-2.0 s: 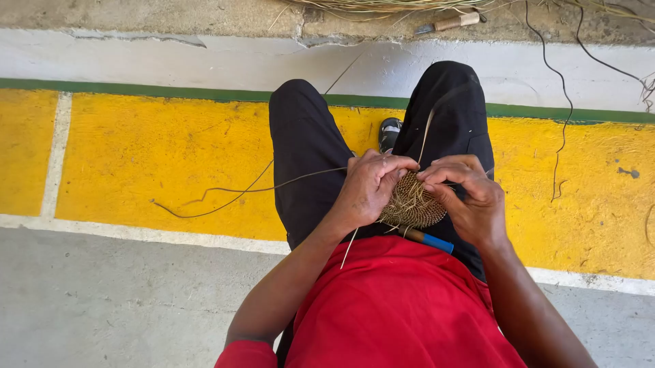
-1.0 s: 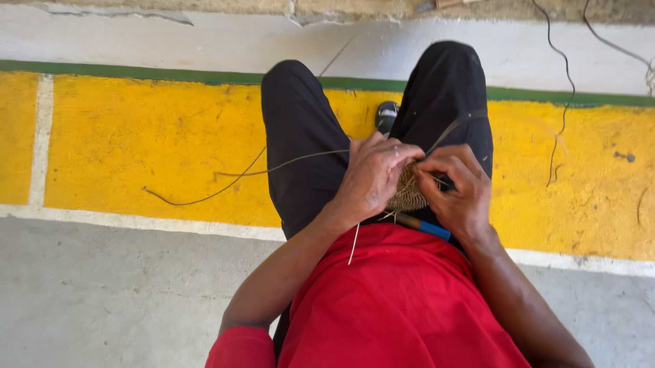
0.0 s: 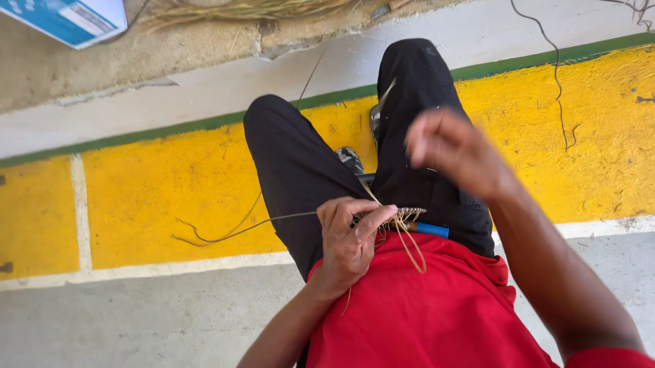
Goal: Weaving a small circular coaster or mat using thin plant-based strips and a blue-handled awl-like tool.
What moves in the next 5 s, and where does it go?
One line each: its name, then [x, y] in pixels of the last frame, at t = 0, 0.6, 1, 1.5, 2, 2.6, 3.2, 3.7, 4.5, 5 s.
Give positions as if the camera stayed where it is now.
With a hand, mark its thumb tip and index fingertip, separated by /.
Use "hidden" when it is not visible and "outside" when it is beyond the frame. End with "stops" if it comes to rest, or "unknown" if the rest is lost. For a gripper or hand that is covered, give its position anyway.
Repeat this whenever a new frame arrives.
round woven coaster: [394, 215] [376, 219] [381, 221] [386, 199] [388, 192] stops
thin pale weaving strip: [418, 264] [430, 251] [417, 132] [432, 167] [375, 137] [381, 111] [380, 104] [354, 83] [435, 65] [434, 68]
left hand: [380, 217]/[394, 206] [342, 233]/[336, 222] [346, 231]/[342, 224] [375, 178]/[370, 172] [378, 169]/[380, 167] [378, 170]/[390, 158] [372, 171]/[381, 162] [371, 166]/[377, 160] [371, 160]/[380, 153] [371, 160]/[378, 153]
right hand: [414, 151]/[415, 141] [416, 236]/[404, 227] [422, 225]/[403, 214] [397, 184]/[381, 172] [375, 128]/[401, 138] [387, 159]/[391, 157] [377, 79]/[384, 94] [353, 72]/[372, 90] [407, 164]/[419, 139] [395, 164]/[396, 157]

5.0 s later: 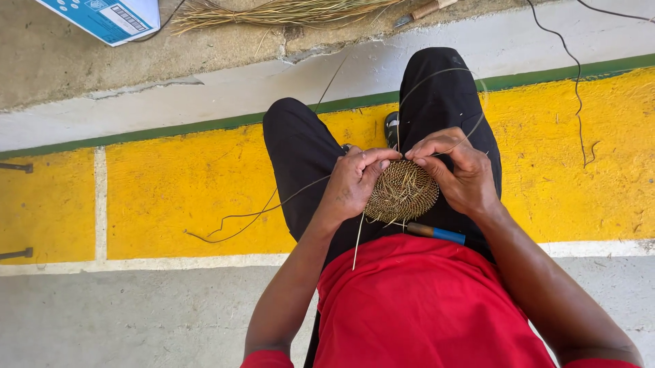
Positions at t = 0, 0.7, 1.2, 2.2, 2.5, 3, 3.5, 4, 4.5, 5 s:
thin pale weaving strip: [461, 71] [443, 88] [444, 228] [395, 135] [405, 95] [396, 128] [422, 100] [453, 66] [458, 73] [455, 91]
left hand: [391, 160]/[398, 153] [386, 162]/[398, 152] [391, 173]/[405, 163] [394, 166]/[404, 161] [389, 164]/[399, 156] [390, 169]/[401, 162] [386, 161]/[395, 157] [392, 163]/[400, 156] stops
right hand: [414, 165]/[417, 157] [401, 171]/[406, 161] [400, 163]/[391, 160] [399, 116]/[396, 120] [404, 103]/[394, 108] [387, 35]/[381, 50] unknown

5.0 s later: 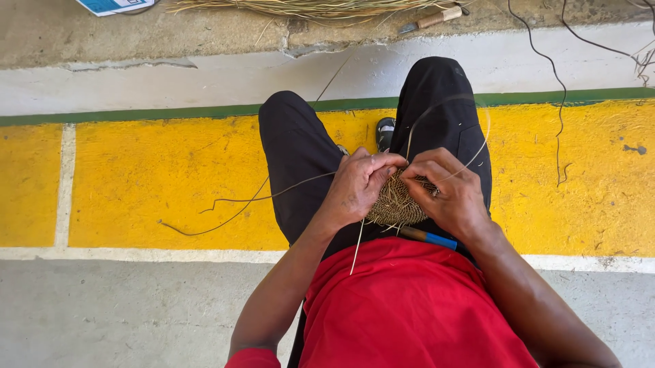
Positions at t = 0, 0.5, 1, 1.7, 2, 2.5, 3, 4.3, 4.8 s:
round woven coaster: [397, 198] [409, 199] [410, 194] [408, 190] [415, 191] [407, 193] [405, 196] [402, 186] [404, 188]
blue-handled awl: [428, 237] [428, 237] [428, 237] [428, 237] [428, 237] [428, 237] [428, 237] [423, 228] [433, 225]
thin pale weaving strip: [466, 97] [437, 239] [398, 137] [405, 130] [406, 122] [454, 77] [468, 94] [427, 136] [436, 142]
left hand: [394, 166]/[404, 159] [395, 177]/[408, 168] [392, 171]/[403, 163] [388, 163]/[401, 154] [399, 166]/[407, 158] [391, 163]/[392, 154] [390, 164]/[401, 158] [396, 187]/[391, 177] [399, 192]/[395, 182]
right hand: [405, 177]/[407, 168] [405, 163]/[395, 159] [416, 118]/[408, 113] [403, 138]/[394, 134] [414, 77]/[426, 102] outside/[503, 12] [423, 174]/[424, 166] [408, 225]/[410, 195] [411, 231]/[416, 196]

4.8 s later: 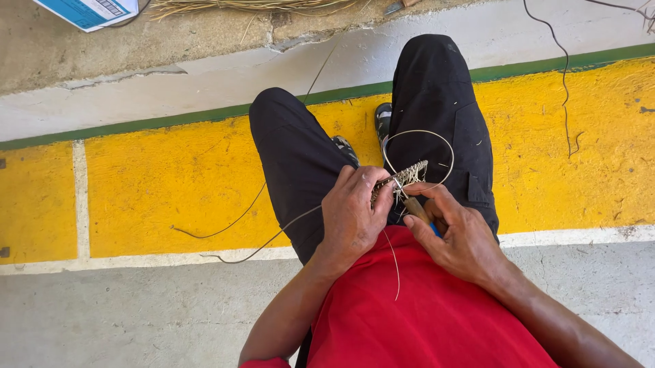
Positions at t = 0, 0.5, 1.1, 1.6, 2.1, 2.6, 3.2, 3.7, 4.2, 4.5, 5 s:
round woven coaster: [396, 181] [401, 184] [393, 184] [381, 211] [381, 208] [395, 210] [399, 190] stops
blue-handled awl: [425, 219] [433, 225] [436, 233] [425, 220] stops
thin pale weaving strip: [425, 131] [435, 137] [400, 134] [430, 178] [420, 185] [421, 136] [387, 117] [474, 114] [455, 57] [466, 65] [408, 180]
left hand: [392, 186]/[386, 176] [399, 190]/[394, 185] [384, 172]/[378, 163] [383, 236]/[359, 224] [372, 225]/[377, 210] [381, 216]/[390, 206] [392, 171]/[396, 168] [384, 161]/[395, 157] [385, 157]/[397, 149] [390, 158]/[399, 148] [388, 162]/[401, 151]
right hand: [408, 224]/[411, 188] [413, 229]/[416, 191] [420, 247]/[416, 208] [411, 232]/[414, 221] [415, 230]/[412, 215] [414, 216]/[406, 201] [387, 112]/[411, 129] [584, 15]/[541, 30] [409, 166]/[410, 158] stops

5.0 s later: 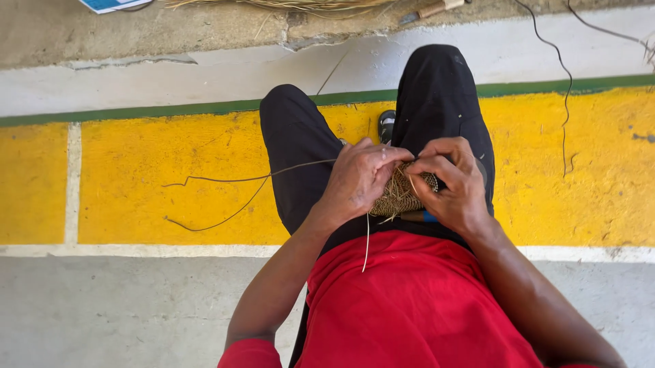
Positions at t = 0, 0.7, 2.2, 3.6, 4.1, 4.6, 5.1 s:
thin pale weaving strip: [412, 184] [411, 84] [409, 54] [439, 102] [440, 200] [400, 126] [408, 76]
left hand: [394, 165]/[407, 155] [393, 167]/[405, 161] [396, 159]/[401, 153] [392, 162]/[398, 154] [392, 169]/[401, 163] [391, 165]/[401, 158] [398, 175]/[407, 169]
right hand: [411, 173]/[414, 167] [436, 77]/[429, 76] [424, 160]/[431, 144] [401, 171]/[402, 164] [408, 159]/[398, 155] [421, 110]/[409, 102] [376, 58]/[370, 61]

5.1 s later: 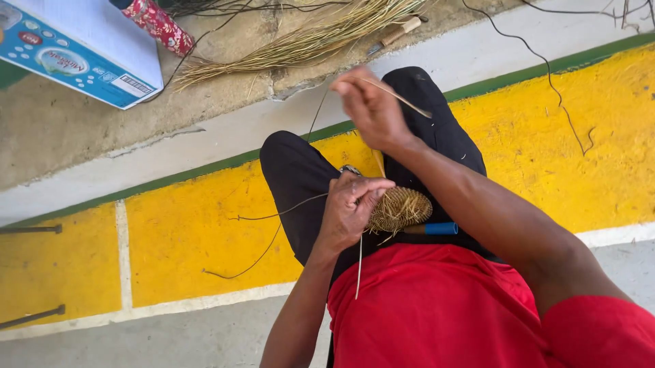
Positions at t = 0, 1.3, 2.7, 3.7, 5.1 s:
thin pale weaving strip: [374, 102] [412, 120] [381, 148] [377, 151] [405, 114]
right hand: [341, 93]/[338, 96] [401, 192]/[396, 187] [401, 127]/[395, 123] [365, 121]/[365, 129] [403, 193]/[404, 187]

